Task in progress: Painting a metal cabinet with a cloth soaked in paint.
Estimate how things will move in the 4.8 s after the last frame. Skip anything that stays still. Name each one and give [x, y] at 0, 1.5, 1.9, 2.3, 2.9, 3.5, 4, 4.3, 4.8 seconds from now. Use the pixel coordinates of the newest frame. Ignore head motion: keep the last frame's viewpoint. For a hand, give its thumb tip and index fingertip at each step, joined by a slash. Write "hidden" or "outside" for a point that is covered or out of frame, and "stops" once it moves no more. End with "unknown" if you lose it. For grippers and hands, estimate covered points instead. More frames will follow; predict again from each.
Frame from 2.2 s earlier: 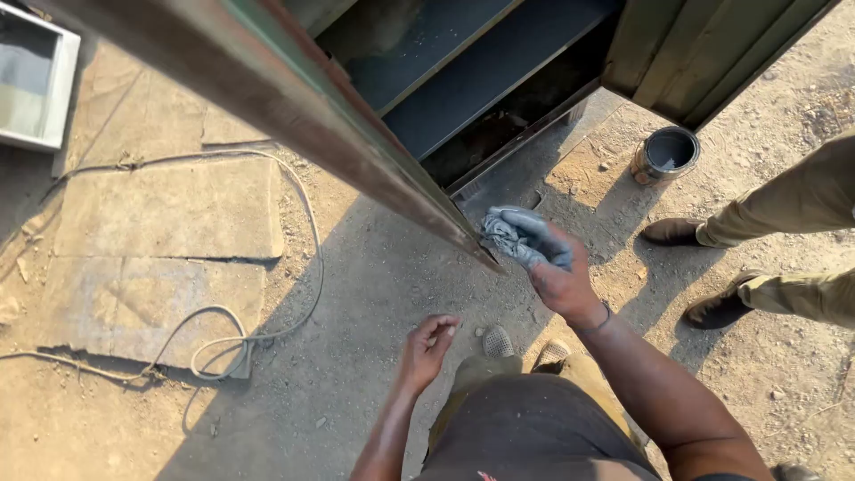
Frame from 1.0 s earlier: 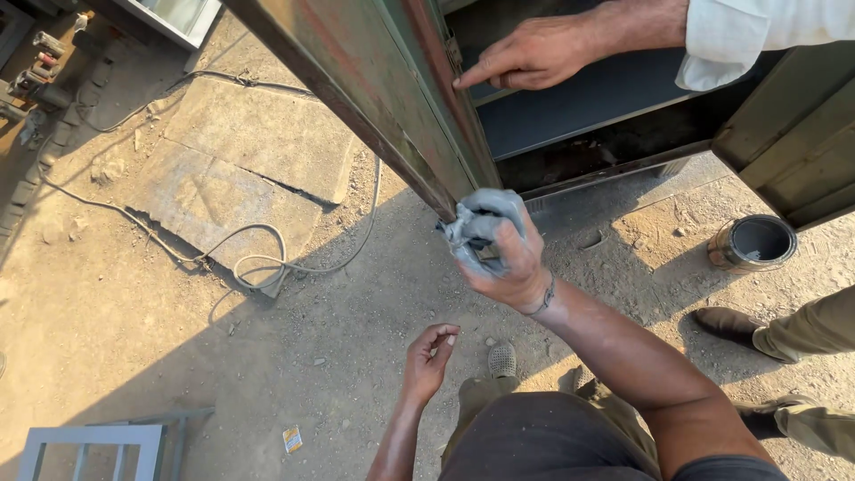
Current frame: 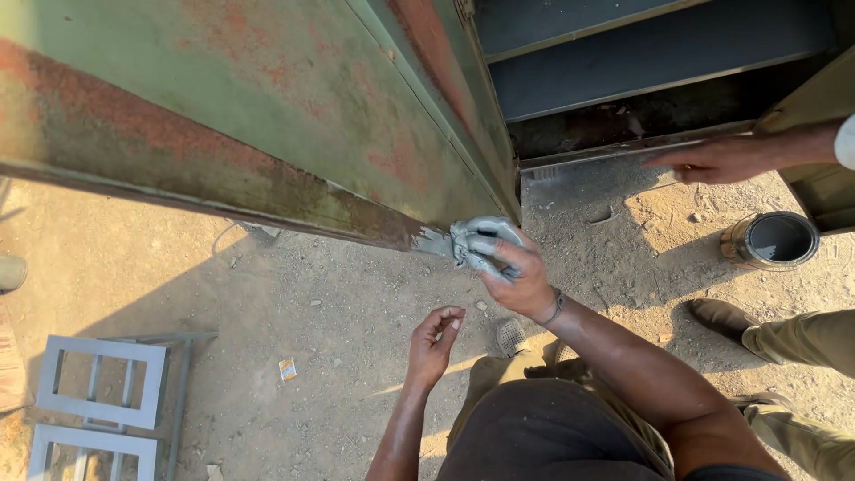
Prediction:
paint-soaked grey cloth: [477, 244] [322, 210] [303, 206] [411, 246] [424, 253] [468, 258] [467, 264] [467, 263] [451, 254]
green metal cabinet door with rust patches: [321, 120] [315, 114] [329, 133] [352, 113] [321, 144] [329, 152] [311, 160] [315, 168] [337, 140]
left hand: [457, 322]/[460, 312] [194, 284]/[195, 227] [253, 335]/[261, 301] [305, 408]/[314, 389] [374, 446]/[384, 436] [387, 428]/[394, 422] [392, 414]/[399, 408] [402, 415]/[408, 410] [405, 393]/[410, 386]
right hand: [474, 257]/[471, 240] [316, 229]/[307, 219] [289, 227]/[302, 203] [411, 253]/[413, 241] [423, 264]/[425, 253] [463, 255]/[460, 249] [462, 270]/[459, 260] [460, 274]/[457, 262] [449, 273]/[447, 255]

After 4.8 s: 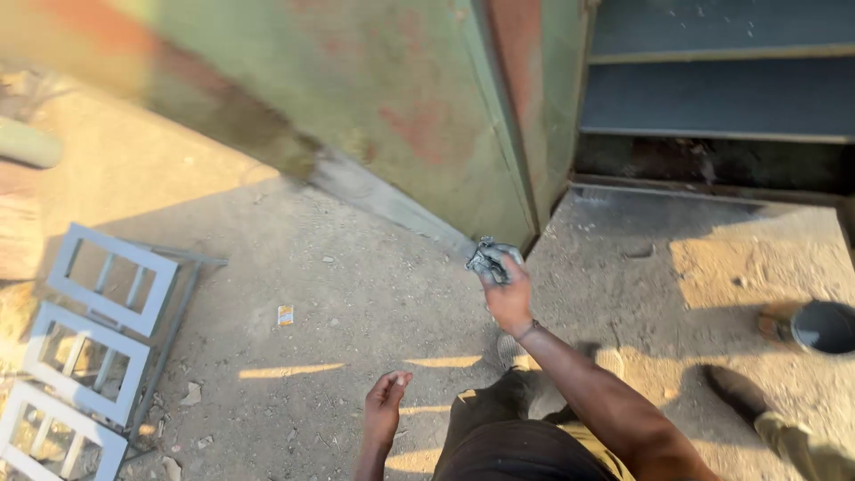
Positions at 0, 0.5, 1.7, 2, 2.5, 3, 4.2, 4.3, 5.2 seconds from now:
paint-soaked grey cloth: [490, 259] [445, 228] [551, 282] [531, 246] [561, 239] [496, 233] hidden hidden hidden
green metal cabinet door with rust patches: [414, 114] [483, 37] [559, 91] [562, 90] [489, 26] [512, 39] [482, 27] [494, 39] outside
left hand: [400, 379]/[406, 374] [329, 261]/[340, 232] [342, 296]/[341, 286] [347, 271]/[345, 252] [443, 267]/[445, 202] [348, 209]/[398, 152] [304, 229]/[381, 173] [301, 225]/[382, 169] [288, 217]/[379, 166]
right hand: [482, 277]/[486, 259] [427, 237]/[426, 226] [569, 261]/[552, 258] [535, 270]/[529, 227] [556, 259]/[559, 232] [491, 253]/[467, 243] unknown

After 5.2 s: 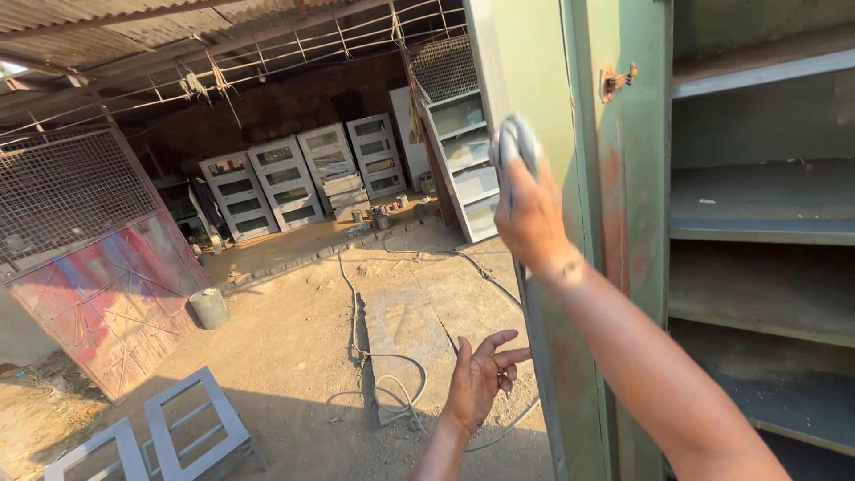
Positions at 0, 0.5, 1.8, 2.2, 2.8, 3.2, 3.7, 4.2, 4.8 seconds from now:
paint-soaked grey cloth: [514, 144] hidden [592, 385] [606, 219] [582, 429] [584, 463] outside outside outside
green metal cabinet door with rust patches: [588, 227] [589, 279] [617, 313] [609, 372] [585, 339] [590, 352] [590, 353] [579, 413] outside
left hand: [460, 337]/[515, 335] [460, 339]/[515, 336] [495, 345]/[556, 347] [500, 340]/[564, 344] [481, 349]/[544, 349] [483, 367]/[543, 366] [438, 408]/[486, 410] outside outside

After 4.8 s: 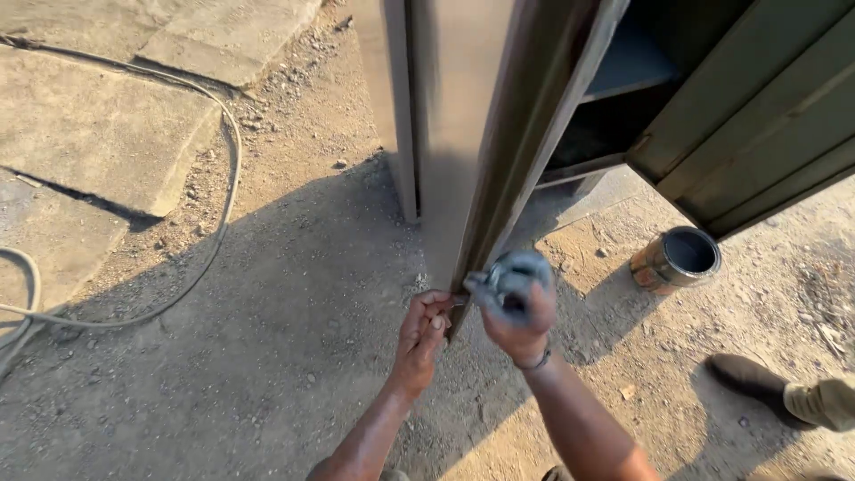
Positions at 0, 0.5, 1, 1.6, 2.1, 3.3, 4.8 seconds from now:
paint-soaked grey cloth: [508, 283] [511, 284] [495, 298] [482, 309] [466, 324] [453, 342] [466, 312]
green metal cabinet door with rust patches: [508, 147] [483, 175] [464, 246] [482, 266] [479, 261] [467, 225] [454, 206]
left hand: [443, 319]/[448, 294] [449, 281]/[464, 255] [419, 280]/[449, 260] [437, 308]/[456, 298] [437, 316]/[453, 310] [440, 344]/[449, 325] [404, 307]/[429, 305]
right hand: [474, 274]/[500, 273] [500, 278]/[506, 270] unknown

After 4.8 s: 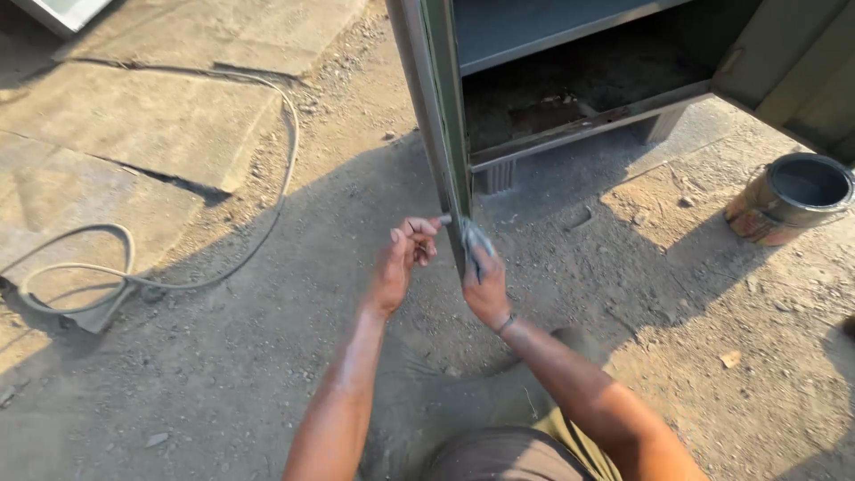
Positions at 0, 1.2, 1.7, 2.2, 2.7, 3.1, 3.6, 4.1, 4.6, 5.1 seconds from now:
paint-soaked grey cloth: [476, 246] hidden hidden hidden hidden outside outside outside outside hidden
green metal cabinet door with rust patches: [438, 114] outside hidden hidden hidden hidden hidden hidden hidden hidden
left hand: [392, 231]/[430, 236] outside outside outside outside unknown

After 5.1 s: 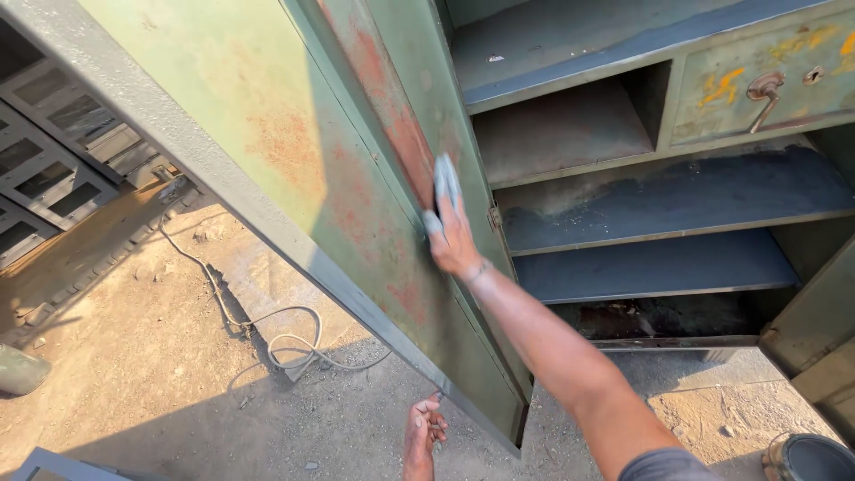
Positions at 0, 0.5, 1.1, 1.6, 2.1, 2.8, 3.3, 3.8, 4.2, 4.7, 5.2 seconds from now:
paint-soaked grey cloth: [445, 183] [405, 82] [390, 108] [421, 168] [437, 225] [388, 97] [400, 120] [468, 239] [488, 285] [469, 276] [438, 233]
green metal cabinet door with rust patches: [354, 200] [373, 203] [357, 201] [363, 195] [362, 202] [364, 200] [370, 207] [377, 212] [374, 218] [369, 220] [382, 212]
right hand: [430, 222]/[444, 177] [394, 141]/[405, 82] [373, 166]/[387, 117] [401, 209]/[416, 174] [416, 248]/[424, 208] [359, 133]/[377, 78] [370, 164]/[391, 111] [451, 252]/[464, 225] [477, 283]/[484, 269] [458, 308]/[469, 285] [440, 261]/[423, 231]

